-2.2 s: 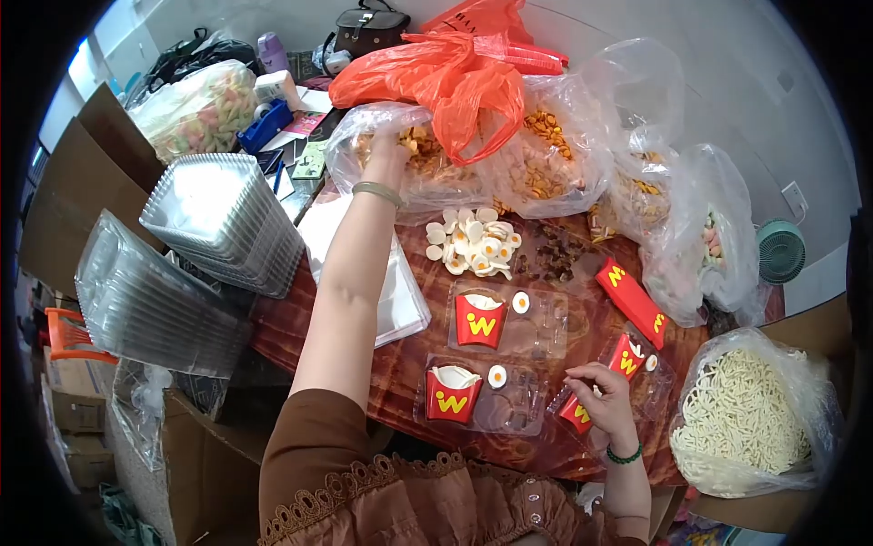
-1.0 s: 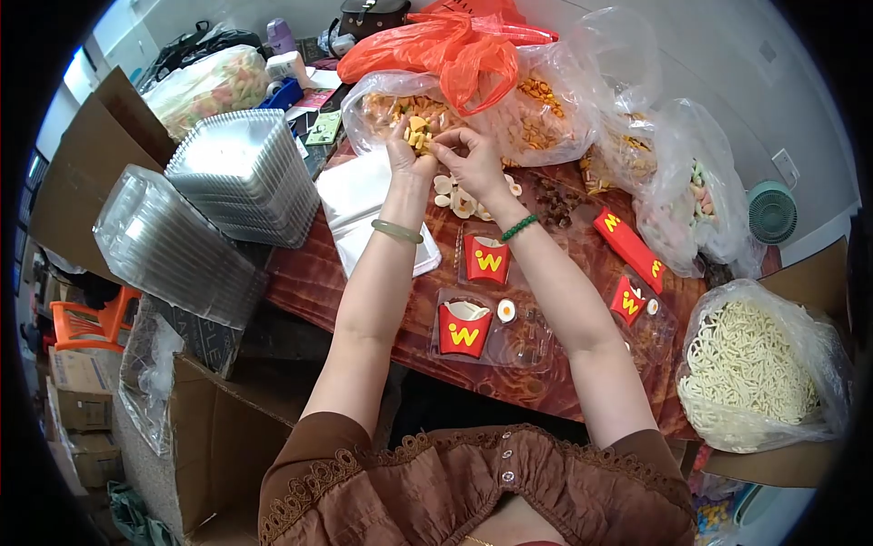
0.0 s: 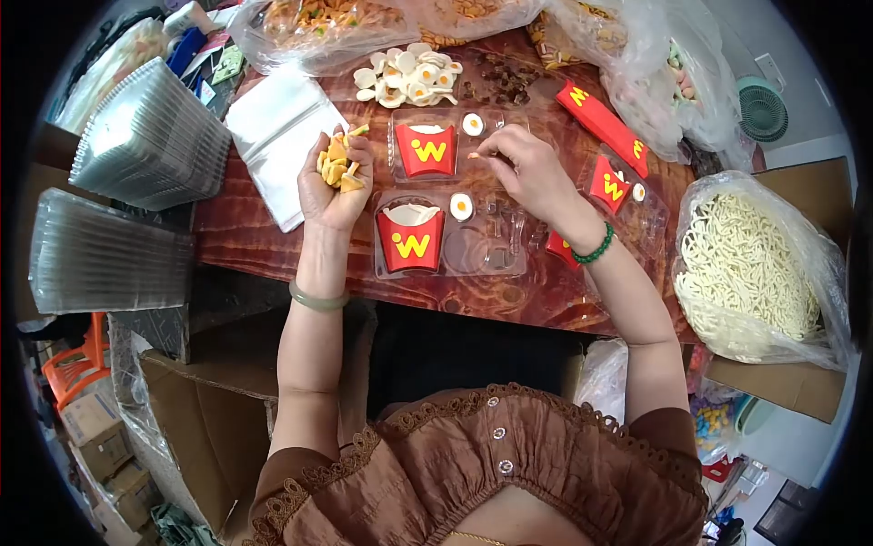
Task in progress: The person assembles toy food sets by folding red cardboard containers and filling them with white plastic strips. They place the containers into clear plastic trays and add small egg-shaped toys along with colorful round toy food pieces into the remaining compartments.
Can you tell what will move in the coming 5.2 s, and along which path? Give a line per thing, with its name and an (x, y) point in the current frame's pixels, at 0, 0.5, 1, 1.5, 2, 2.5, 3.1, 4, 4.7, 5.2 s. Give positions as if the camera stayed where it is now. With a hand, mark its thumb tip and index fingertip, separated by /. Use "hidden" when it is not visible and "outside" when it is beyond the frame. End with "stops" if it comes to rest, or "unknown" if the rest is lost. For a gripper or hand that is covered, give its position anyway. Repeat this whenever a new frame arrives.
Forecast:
handful of toy pizza slices: (338, 162) (355, 164) (381, 175) (366, 167) (369, 169) (382, 166) (361, 166) (365, 169) (376, 159) (384, 160)
toy pizza slice: (359, 131) (380, 138) (416, 153) (473, 148) (472, 148) (472, 147) (472, 145) hidden hidden hidden
left hand: (319, 135)/(336, 127) (341, 135)/(358, 130) (370, 137)/(390, 135) (357, 135)/(374, 132) (359, 138)/(379, 133) (366, 131)/(399, 123) (347, 140)/(366, 132) (351, 143)/(370, 135) (363, 133)/(383, 126) (365, 133)/(388, 126)
right hand: (492, 164)/(485, 151) (494, 153)/(489, 145) (451, 153)/(443, 138) (479, 147)/(481, 144) (478, 159)/(483, 152) (414, 182)/(407, 171) (494, 165)/(490, 153) (475, 161)/(475, 152) (500, 168)/(496, 158) (485, 173)/(481, 161)

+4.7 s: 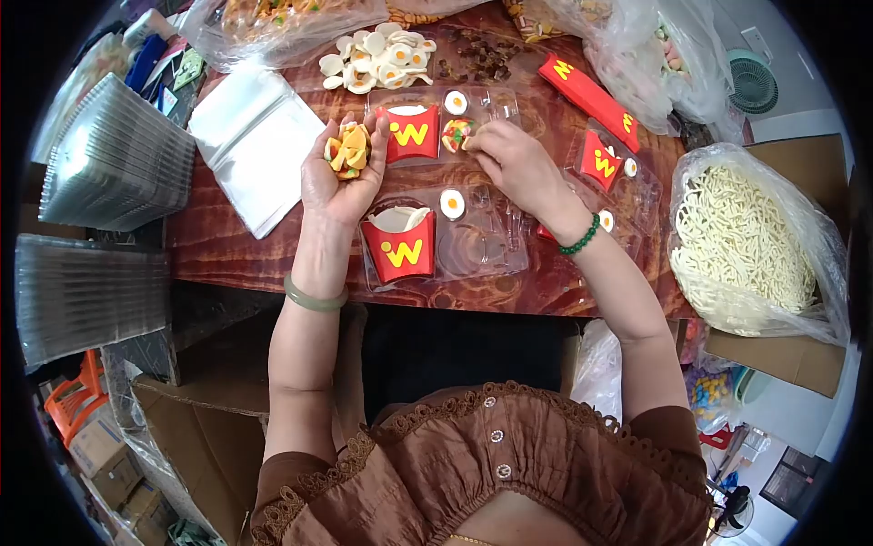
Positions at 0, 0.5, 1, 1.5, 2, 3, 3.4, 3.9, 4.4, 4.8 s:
handful of toy pizza slices: (348, 150) (356, 151) (382, 155) (366, 155) (362, 153) (365, 151) (391, 150) (412, 157) (356, 160) (380, 144)
toy pizza slice: hidden hidden (460, 140) (482, 137) (487, 134) (474, 139) hidden hidden hidden hidden
left hand: (331, 124)/(352, 114) (333, 124)/(358, 114) (363, 126)/(389, 117) (349, 128)/(374, 117) (344, 128)/(370, 114) (342, 124)/(371, 112) (365, 121)/(396, 108) (388, 125)/(423, 116) (335, 135)/(362, 120) (358, 118)/(384, 105)
right hand: (484, 150)/(479, 140) (469, 157)/(463, 145) (468, 145)/(461, 130) (501, 145)/(492, 135) (506, 147)/(497, 135) (497, 149)/(485, 144) (454, 146)/(450, 136) (453, 151)/(456, 142) (481, 128)/(479, 119) (497, 128)/(499, 108)

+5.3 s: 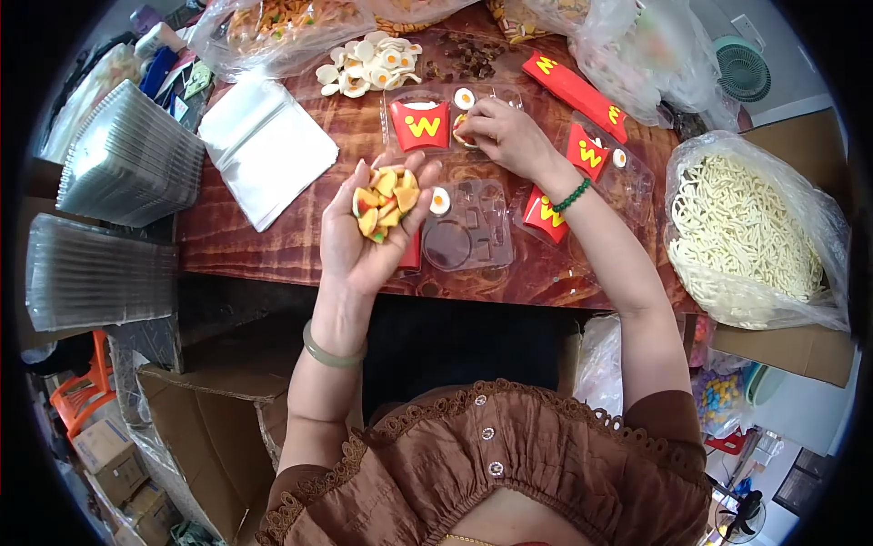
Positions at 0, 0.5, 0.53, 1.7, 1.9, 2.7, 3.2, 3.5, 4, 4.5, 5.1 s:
handful of toy pizza slices: (385, 202) (425, 283) (428, 284) (428, 302) (432, 300) (433, 291) (418, 298) (418, 295) (424, 296) (428, 302) (421, 292)
toy pizza slice: hidden hidden hidden (444, 236) (434, 225) (436, 220) hidden hidden hidden hidden hidden
toy pizza slice: hidden hidden hidden hidden hidden hidden hidden hidden hidden (433, 255) (431, 232)
left hand: (357, 166)/(392, 152) (398, 250)/(431, 228) (399, 251)/(432, 230) (410, 270)/(433, 255) (414, 268)/(438, 254) (411, 259)/(440, 240) (398, 263)/(427, 246) (397, 260)/(425, 245) (410, 261)/(433, 246) (413, 257)/(449, 254) (393, 250)/(443, 250)
right hand: (478, 136)/(462, 126) (461, 270)/(458, 255) (462, 270)/(459, 255) (450, 224)/(444, 212) (446, 219)/(446, 210) (447, 252)/(441, 237) (440, 227)/(441, 219) (439, 239)/(436, 228) (439, 220)/(441, 214) (440, 253)/(438, 252) (444, 232)/(436, 223)

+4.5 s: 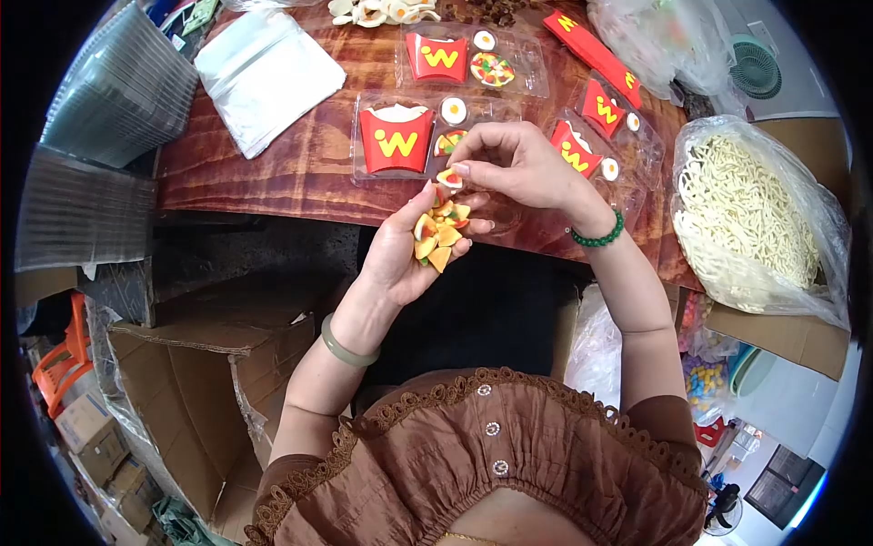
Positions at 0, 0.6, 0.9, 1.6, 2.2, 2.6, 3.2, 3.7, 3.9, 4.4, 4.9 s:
handful of toy pizza slices: (439, 233) (430, 225) (439, 229) (428, 224) (433, 225) (435, 223) (446, 222) (444, 221) (441, 219) (440, 217) (530, 197)
toy pizza slice: (450, 179) (445, 160) hidden hidden hidden hidden hidden hidden hidden hidden hidden
toy pizza slice: hidden hidden hidden hidden (482, 156) (462, 158) hidden hidden hidden hidden hidden
left hand: (426, 180)/(466, 182) (402, 175)/(458, 179) (414, 176)/(471, 186) (398, 180)/(450, 174) (408, 185)/(454, 177) (412, 182)/(458, 175) (422, 180)/(464, 173) (427, 178)/(467, 174) (421, 176)/(461, 173) (420, 175)/(461, 173) (522, 148)/(559, 150)
right hand: (459, 176)/(455, 177) (460, 161)/(451, 151) (453, 192)/(455, 183) (468, 166)/(479, 162) (491, 153)/(491, 146) (478, 156)/(478, 148) (485, 203)/(483, 191) (474, 143)/(458, 133) (481, 145)/(470, 135) (481, 156)/(473, 146) (567, 183)/(569, 174)

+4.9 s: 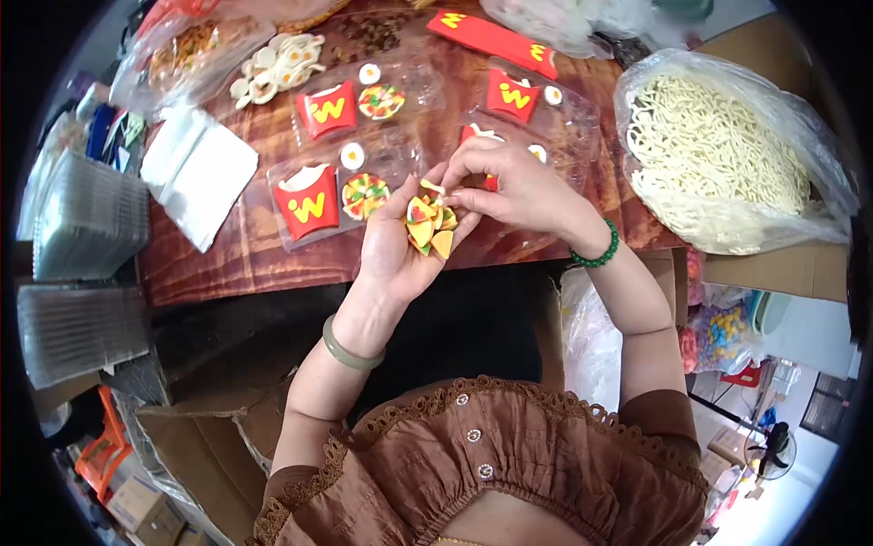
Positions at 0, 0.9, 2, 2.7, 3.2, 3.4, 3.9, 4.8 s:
handful of toy pizza slices: (430, 224) (497, 146) (488, 94) (510, 98) (521, 114) (506, 103) (493, 97) (515, 111)
toy pizza slice: (432, 186) (567, 111) hidden hidden hidden hidden hidden hidden
left hand: (407, 179)/(449, 165) (493, 107)/(525, 111) (477, 70)/(508, 70) (498, 70)/(529, 70) (515, 80)/(546, 87) (504, 71)/(532, 78) (496, 68)/(514, 73) (520, 80)/(540, 87)
right hand: (460, 199)/(459, 188) (572, 119)/(580, 117) (575, 110)/(574, 105) (544, 110)/(541, 99) (555, 109)/(557, 104) (577, 106)/(581, 107) (561, 123)/(560, 116) (586, 105)/(582, 101)

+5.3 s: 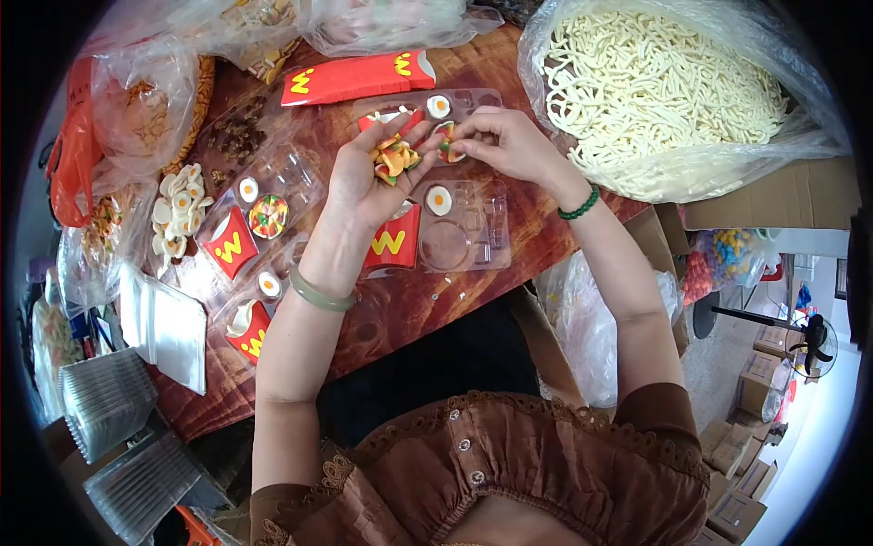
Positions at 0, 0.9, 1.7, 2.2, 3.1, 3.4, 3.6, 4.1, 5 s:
handful of toy pizza slices: (394, 158) (431, 185) (398, 160) (416, 159) (411, 235) (424, 288) (418, 319) (423, 309) (407, 317)
toy pizza slice: hidden hidden hidden hidden hidden (440, 244) (449, 236) (437, 226) hidden
left hand: (380, 123)/(410, 116) (434, 134)/(454, 137) (395, 123)/(414, 120) (401, 121)/(434, 114) (363, 180)/(437, 177) (396, 237)/(444, 229) (402, 276)/(442, 264) (395, 272)/(430, 250) (398, 280)/(419, 260)
right hand: (460, 153)/(457, 145) (471, 146)/(462, 140) (469, 142)/(460, 131) (441, 141)/(438, 131) (445, 175)/(439, 165) (453, 250)/(454, 242) (457, 233)/(460, 227) (445, 232)/(444, 221) (451, 250)/(437, 246)

